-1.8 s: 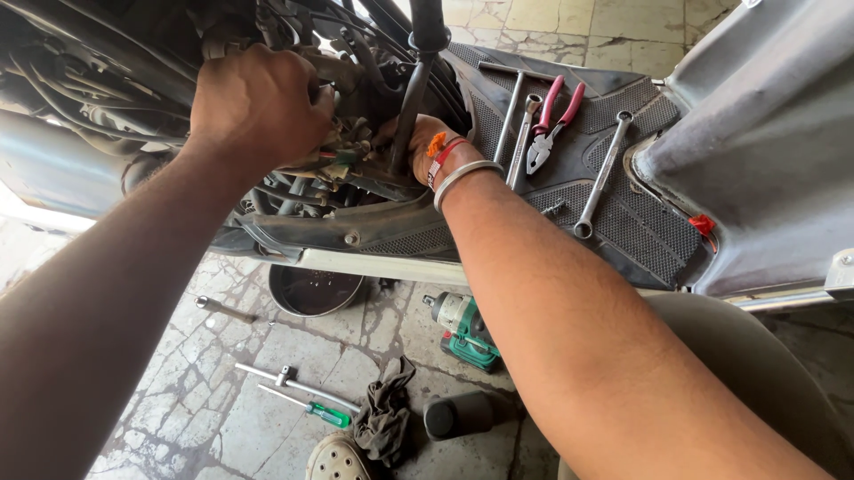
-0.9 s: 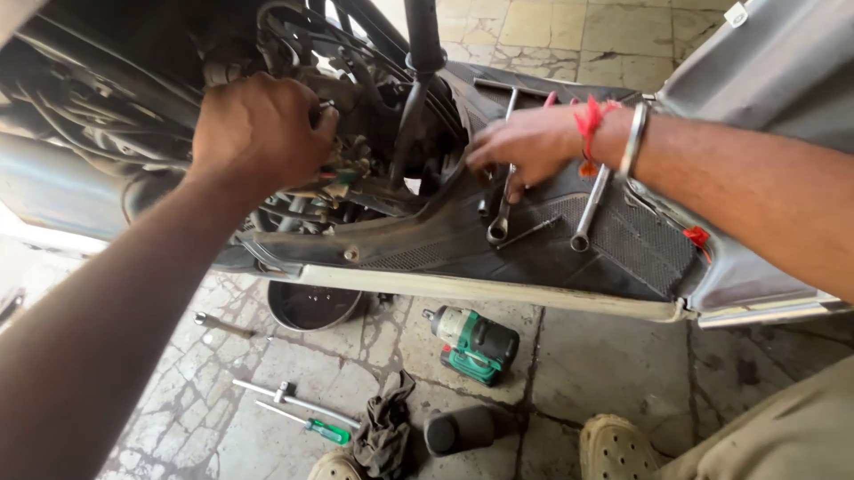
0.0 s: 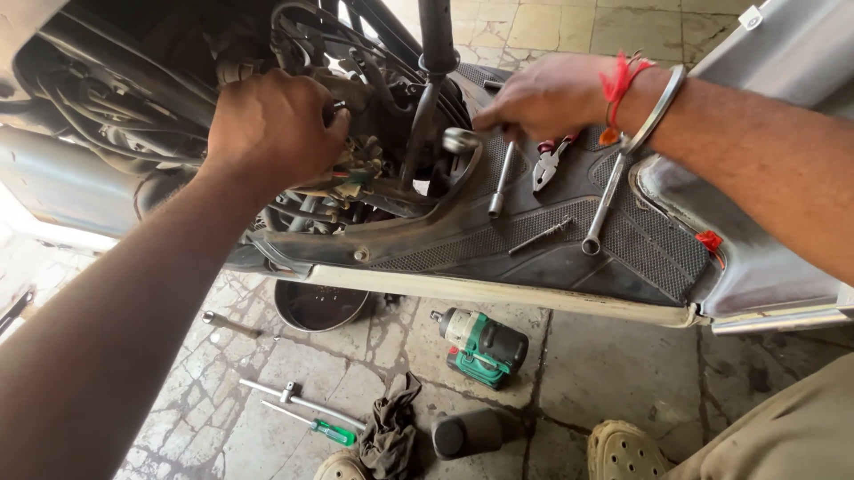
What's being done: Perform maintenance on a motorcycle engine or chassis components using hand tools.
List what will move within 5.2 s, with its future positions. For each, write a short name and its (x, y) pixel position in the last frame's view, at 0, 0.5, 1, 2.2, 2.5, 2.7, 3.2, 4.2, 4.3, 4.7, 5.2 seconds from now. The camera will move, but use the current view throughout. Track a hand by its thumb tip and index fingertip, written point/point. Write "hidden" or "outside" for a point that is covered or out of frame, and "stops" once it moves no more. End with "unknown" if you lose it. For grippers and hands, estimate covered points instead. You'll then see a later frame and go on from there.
long silver offset ring spanner: (480, 135) (434, 158) (482, 86) (451, 112) (454, 118) (464, 138) (469, 137) (480, 101) (472, 84) (466, 105) (468, 143)
left hand: (342, 116)/(308, 121) (339, 116)/(306, 126) (340, 119)/(309, 125) (345, 118)/(316, 120) (381, 134)/(338, 121) (398, 157)/(356, 126) (364, 144)/(342, 85) (367, 129)/(349, 89) (367, 130)/(350, 88) (378, 150)/(356, 61) (375, 145)/(362, 62)
right hand: (522, 128)/(484, 139) (450, 165)/(438, 154) (454, 144)/(469, 130) (434, 144)/(480, 84) (445, 144)/(493, 100) (459, 156)/(517, 145) (462, 157)/(513, 148) (493, 119)/(529, 108) (484, 101)/(525, 79) (458, 128)/(495, 94) (473, 140)/(511, 130)

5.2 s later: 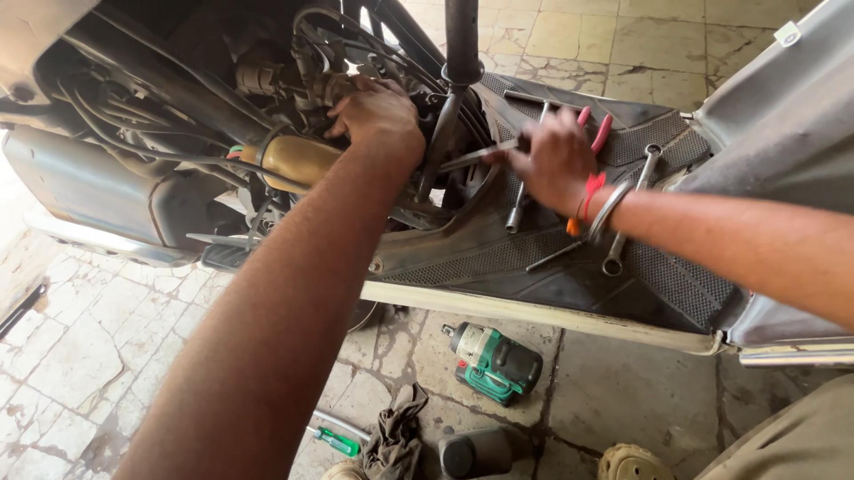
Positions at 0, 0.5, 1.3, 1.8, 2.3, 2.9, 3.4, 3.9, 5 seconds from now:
long silver offset ring spanner: (483, 155) (478, 135) (474, 129) (478, 165) (473, 121) (483, 147) (482, 137) (478, 131) (476, 165)
left hand: (389, 153)/(379, 71) (391, 153)/(375, 72) (393, 153)/(374, 71) (397, 148)/(378, 75) (397, 160)/(375, 75) (400, 148)/(376, 75) (394, 156)/(379, 77) (396, 152)/(377, 76) (393, 143)/(380, 113)
right hand: (487, 150)/(525, 140) (484, 142)/(518, 117) (482, 122)/(509, 105) (489, 165)/(522, 149) (475, 127)/(505, 92) (484, 148)/(521, 133) (482, 143)/(515, 125) (488, 133)/(508, 108) (489, 170)/(514, 154)

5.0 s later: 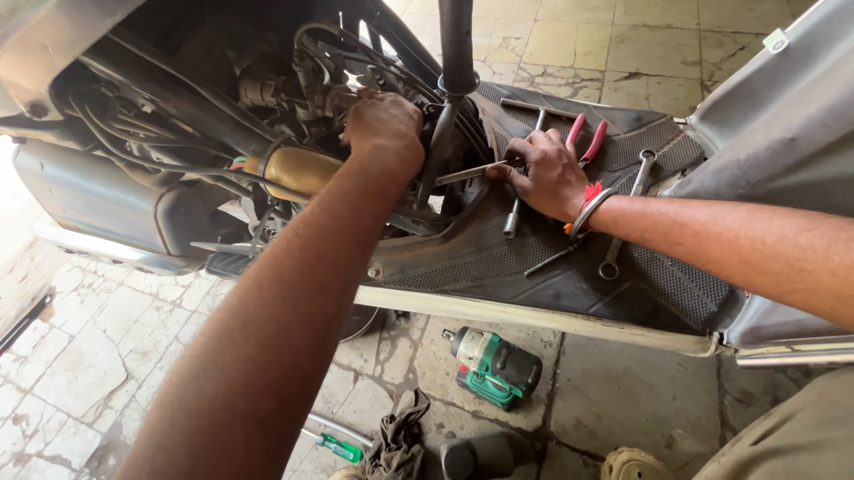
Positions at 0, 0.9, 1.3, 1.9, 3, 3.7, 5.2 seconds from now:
long silver offset ring spanner: (476, 171) (478, 157) (472, 121) (472, 144) (535, 148) (575, 151) (575, 151)
left hand: (394, 149)/(382, 120) (395, 152)/(386, 123) (390, 158)/(378, 106) (402, 154)/(380, 89) (421, 145)/(382, 110) (361, 118)/(326, 109) (363, 123)/(329, 123)
right hand: (489, 175)/(513, 159) (489, 159)/(519, 143) (472, 131)/(501, 97) (484, 142)/(507, 122) (559, 131)/(572, 118) (434, 190)/(438, 197) (425, 182)/(404, 181)

